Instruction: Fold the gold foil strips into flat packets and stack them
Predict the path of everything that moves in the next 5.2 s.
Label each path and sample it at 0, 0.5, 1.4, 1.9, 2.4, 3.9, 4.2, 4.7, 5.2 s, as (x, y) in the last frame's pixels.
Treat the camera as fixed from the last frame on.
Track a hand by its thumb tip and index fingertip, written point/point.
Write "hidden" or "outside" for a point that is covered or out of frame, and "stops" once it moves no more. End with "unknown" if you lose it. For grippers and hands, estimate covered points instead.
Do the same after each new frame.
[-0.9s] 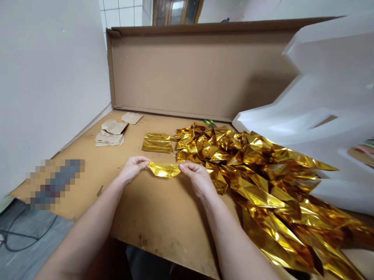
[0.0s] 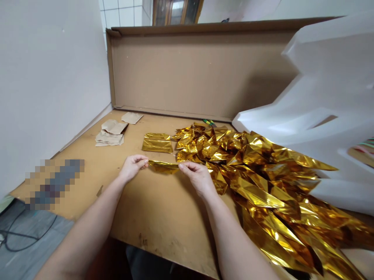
folded gold foil piece: (163, 166) (163, 166) (163, 163) (162, 165) (166, 166) (168, 171) stops
left hand: (151, 160)/(149, 161) (150, 160)/(148, 160) (149, 160)/(150, 158) (152, 167)/(153, 165) (159, 170)/(159, 172) (157, 169)/(158, 166) (155, 168)/(158, 166) (154, 168)/(158, 167) (158, 172)/(158, 170)
right hand: (177, 164)/(177, 166) (177, 163)/(178, 170) (178, 163)/(175, 161) (173, 166)/(171, 164) (164, 171)/(167, 166) (180, 161)/(180, 161) (181, 162)/(179, 159) (179, 165)/(179, 163) (178, 163)/(180, 165)

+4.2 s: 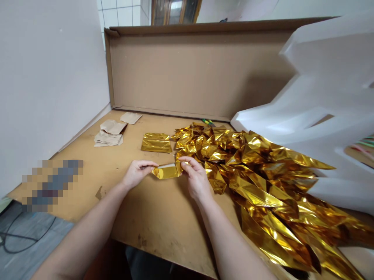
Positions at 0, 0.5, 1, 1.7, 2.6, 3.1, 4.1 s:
folded gold foil piece: (167, 171) (166, 171) (168, 172) (160, 179) (168, 171) (165, 168) (162, 164)
left hand: (154, 168)/(157, 166) (153, 169)/(157, 167) (157, 172)/(157, 170) (165, 178)/(161, 180) (157, 170)/(152, 173) (154, 168)/(151, 167) (151, 163)/(150, 160)
right hand: (180, 162)/(178, 159) (178, 165)/(178, 162) (177, 163)/(179, 165) (159, 174)/(161, 171) (180, 159)/(180, 168) (179, 161)/(180, 171) (175, 167)/(174, 163)

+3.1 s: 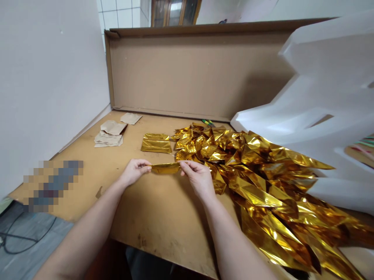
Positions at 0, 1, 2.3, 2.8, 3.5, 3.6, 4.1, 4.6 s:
folded gold foil piece: (165, 168) (162, 164) (160, 167) (159, 169) stops
right hand: (179, 161)/(180, 171) (175, 167)/(174, 163) (174, 168)/(166, 165) (173, 170)/(164, 166) (172, 171)/(165, 163) (173, 171)/(166, 163) (169, 174)/(161, 167) (170, 171)/(164, 164)

